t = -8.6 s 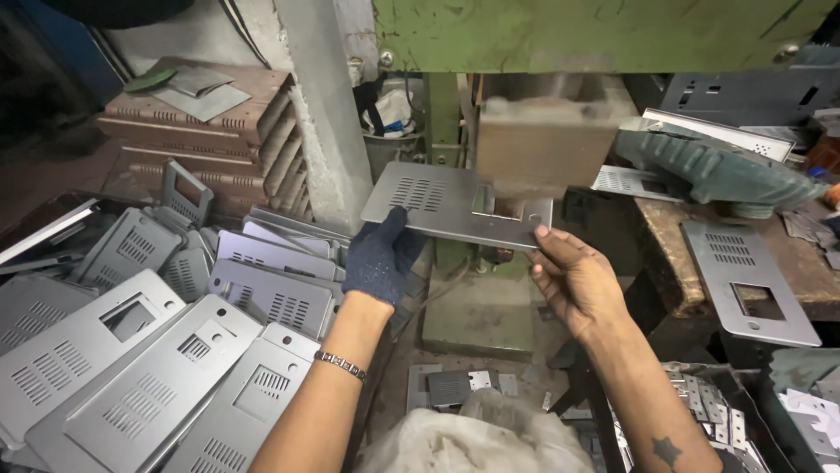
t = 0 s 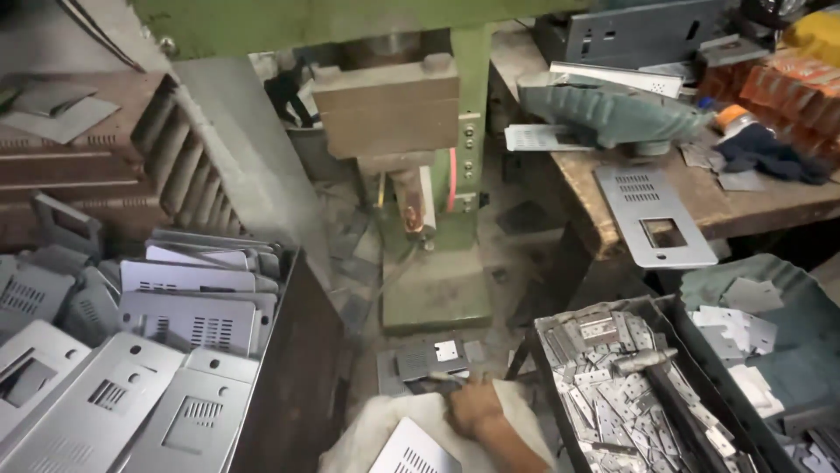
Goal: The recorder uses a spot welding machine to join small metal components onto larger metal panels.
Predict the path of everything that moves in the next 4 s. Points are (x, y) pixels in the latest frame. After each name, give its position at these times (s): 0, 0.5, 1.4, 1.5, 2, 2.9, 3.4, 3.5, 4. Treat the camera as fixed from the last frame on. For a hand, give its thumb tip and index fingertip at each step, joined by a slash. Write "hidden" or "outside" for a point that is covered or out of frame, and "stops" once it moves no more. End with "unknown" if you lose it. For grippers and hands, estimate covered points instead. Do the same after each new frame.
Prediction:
vented metal panel with square cutout: hidden hidden (430, 343) (431, 338) (473, 297) (415, 267) stops
right hand: (448, 423)/(462, 412) (456, 451)/(456, 429) (462, 450)/(461, 421) (465, 435)/(463, 414) (512, 270)/(493, 270) (491, 238)/(474, 242) (737, 315)/(751, 309) unknown

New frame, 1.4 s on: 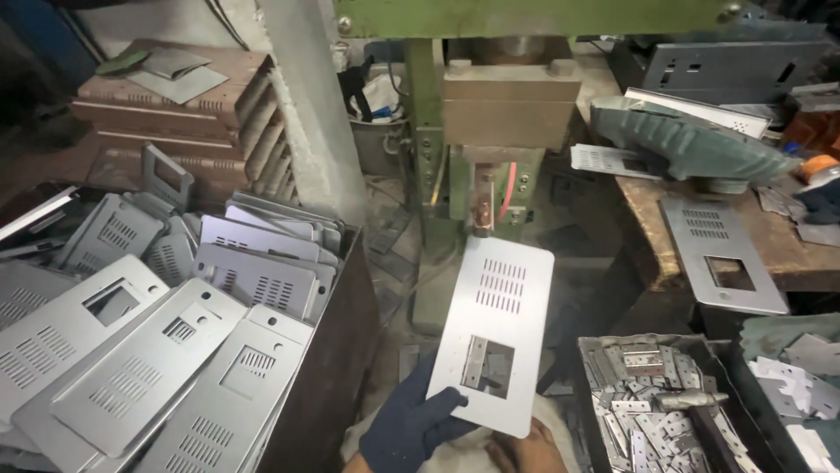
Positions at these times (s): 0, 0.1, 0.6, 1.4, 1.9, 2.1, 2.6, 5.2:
vented metal panel with square cutout: (492, 334) (495, 328) (549, 295) (503, 254) (502, 246) (502, 247) (502, 251) hidden
left hand: (455, 392)/(455, 350) (454, 386)/(455, 343) (491, 354)/(501, 312) (473, 318)/(482, 296) stops
right hand: (493, 447)/(494, 419) (499, 433)/(498, 413) (592, 275)/(567, 274) (573, 241)/(552, 243) (818, 370)/(836, 367) unknown

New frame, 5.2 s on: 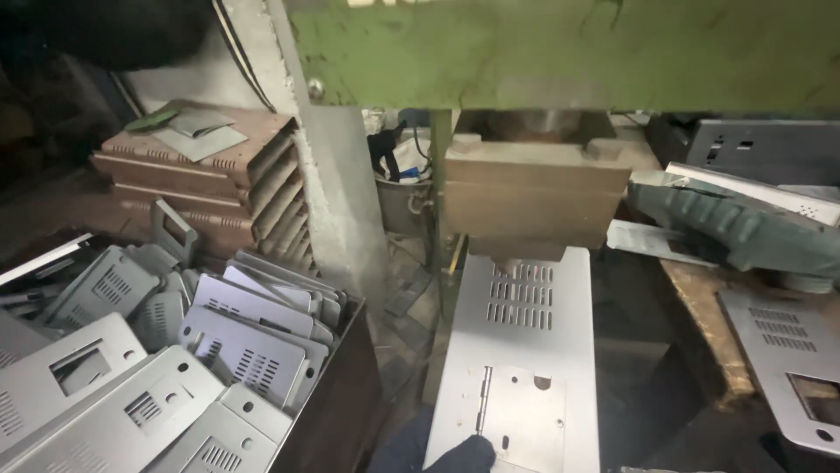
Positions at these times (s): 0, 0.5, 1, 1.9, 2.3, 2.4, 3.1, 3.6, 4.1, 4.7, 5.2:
vented metal panel with square cutout: hidden (521, 358) (518, 366) (520, 366) (519, 371) (518, 370) (519, 369) (518, 369) (529, 351) (503, 289) (509, 286)
small square metal cover plate: hidden (528, 409) (525, 414) (528, 417) (527, 423) (527, 424) (527, 424) (526, 424) (540, 396) (516, 315) (519, 312)

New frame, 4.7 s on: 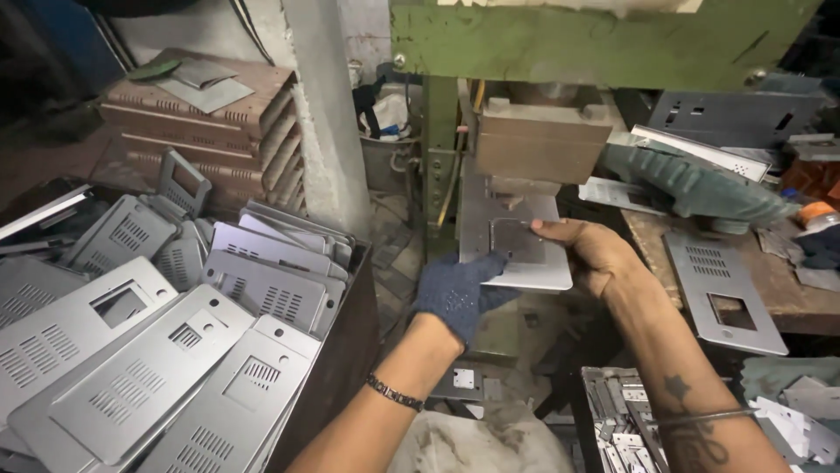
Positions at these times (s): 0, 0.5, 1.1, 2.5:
left hand: (496, 258)/(498, 250) (499, 255)/(501, 246) (500, 256)/(500, 249) (484, 269)/(488, 266)

